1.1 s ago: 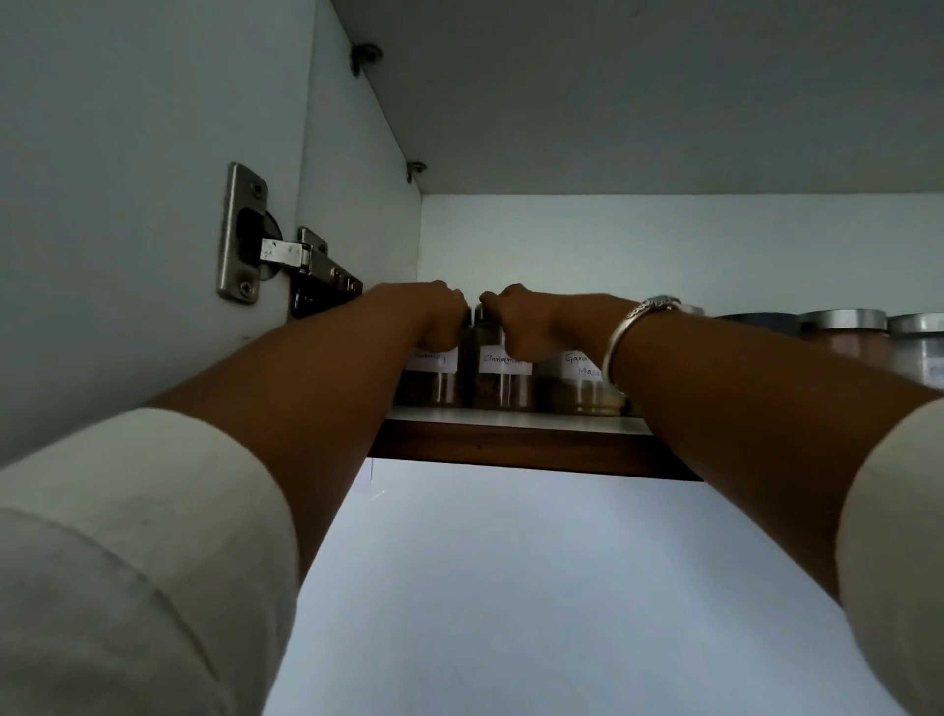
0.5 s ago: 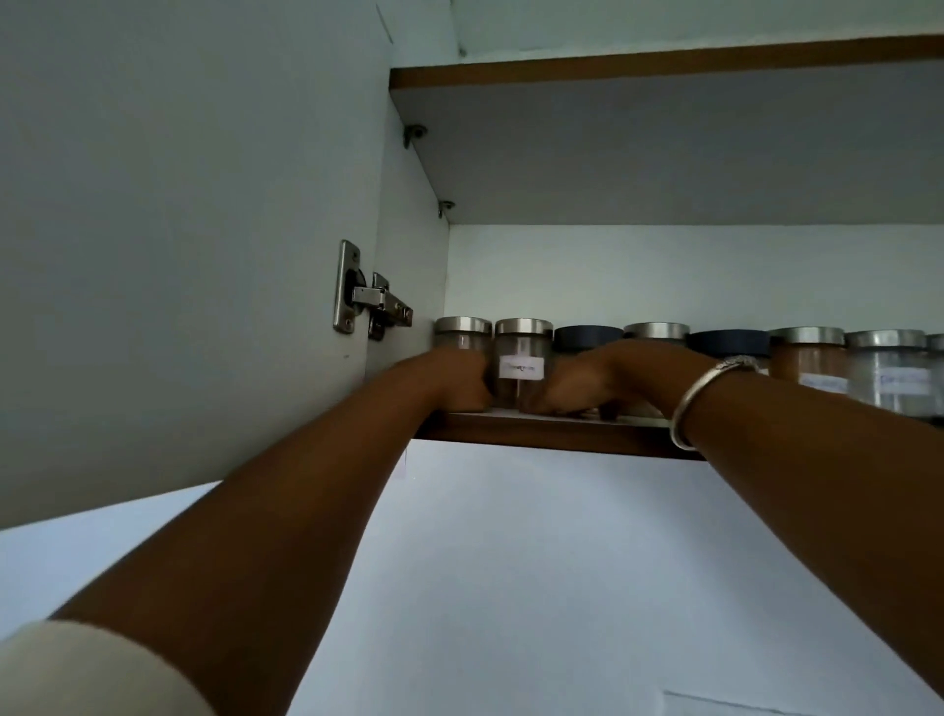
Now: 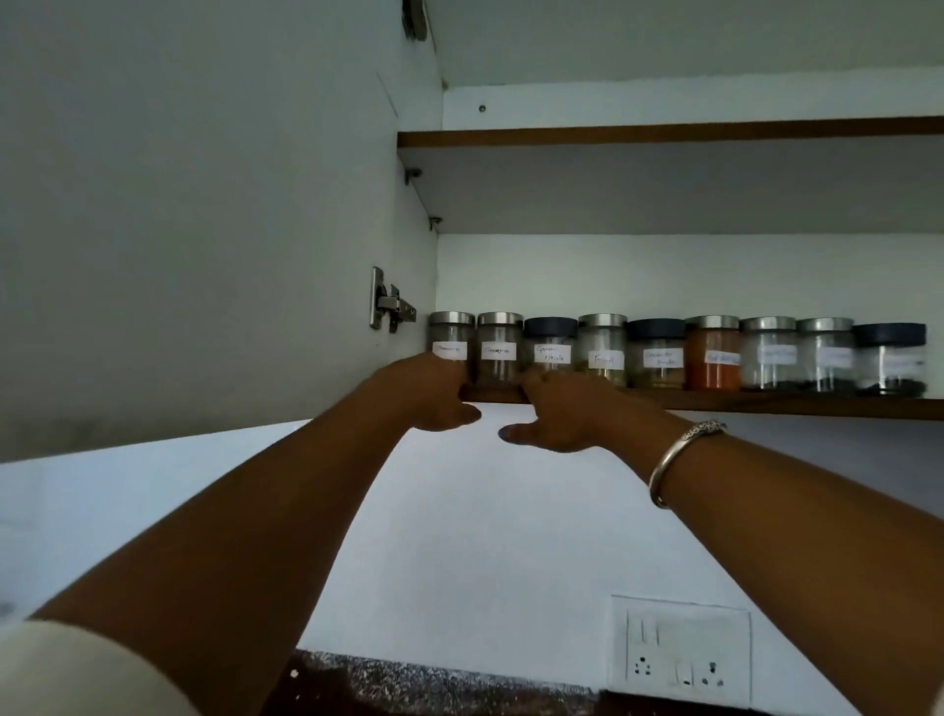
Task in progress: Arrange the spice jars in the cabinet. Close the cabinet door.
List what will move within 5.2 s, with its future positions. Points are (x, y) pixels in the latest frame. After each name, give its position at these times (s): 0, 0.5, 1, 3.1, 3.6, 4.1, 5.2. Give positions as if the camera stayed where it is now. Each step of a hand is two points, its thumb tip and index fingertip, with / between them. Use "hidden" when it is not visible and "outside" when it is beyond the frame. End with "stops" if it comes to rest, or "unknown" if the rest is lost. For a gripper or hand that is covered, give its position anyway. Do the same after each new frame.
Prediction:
wood-grain cabinet door with white inside: (192, 214) (192, 214) (192, 214) (726, 143) (644, 256) (653, 260) (669, 170)
left hand: (479, 403)/(468, 386) (420, 447)/(403, 372) (200, 626)/(191, 388) outside (868, 420)/(825, 340) (815, 439)/(775, 371) outside
right hand: (498, 428)/(520, 383) (505, 535)/(501, 421) outside/(388, 574) (933, 461)/outside (798, 444)/(861, 358) (773, 462)/(802, 373) outside

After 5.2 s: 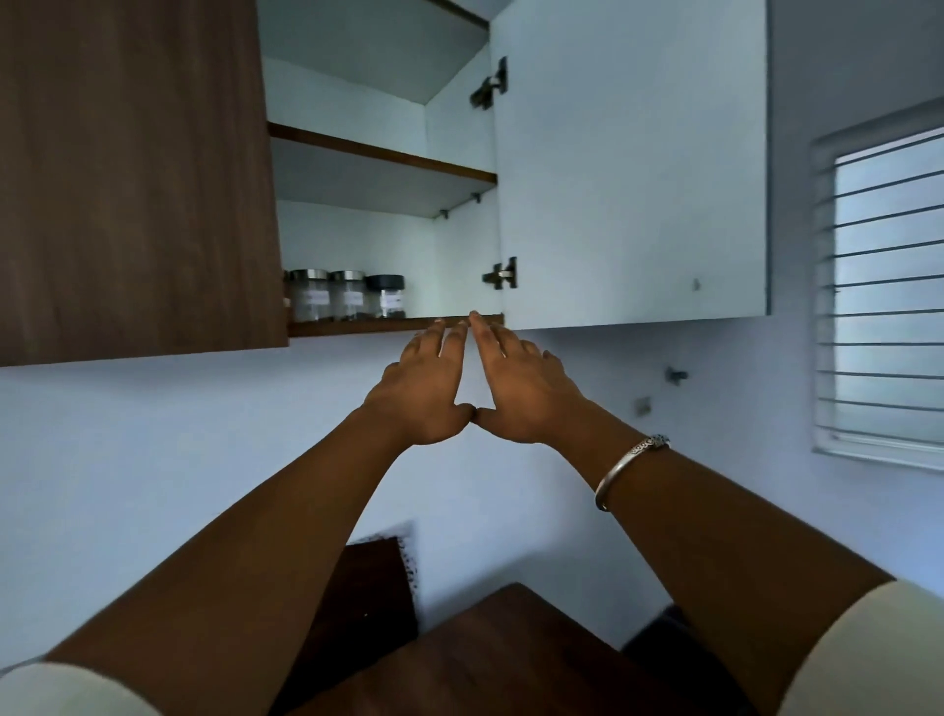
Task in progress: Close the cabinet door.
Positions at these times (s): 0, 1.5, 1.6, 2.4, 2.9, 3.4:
wood-grain cabinet door with white inside: (634, 162) (700, 199) (700, 189) (523, 194) (427, 191) (408, 210)
left hand: (474, 406)/(458, 318) (733, 317)/(747, 267) (723, 312)/(732, 266) (471, 326)/(474, 274) (338, 361)/(338, 295) (315, 378)/(297, 314)
right hand: (463, 412)/(472, 309) (725, 289)/(762, 246) (707, 295)/(751, 246) (451, 315)/(488, 259) (316, 352)/(337, 291) (279, 360)/(292, 304)

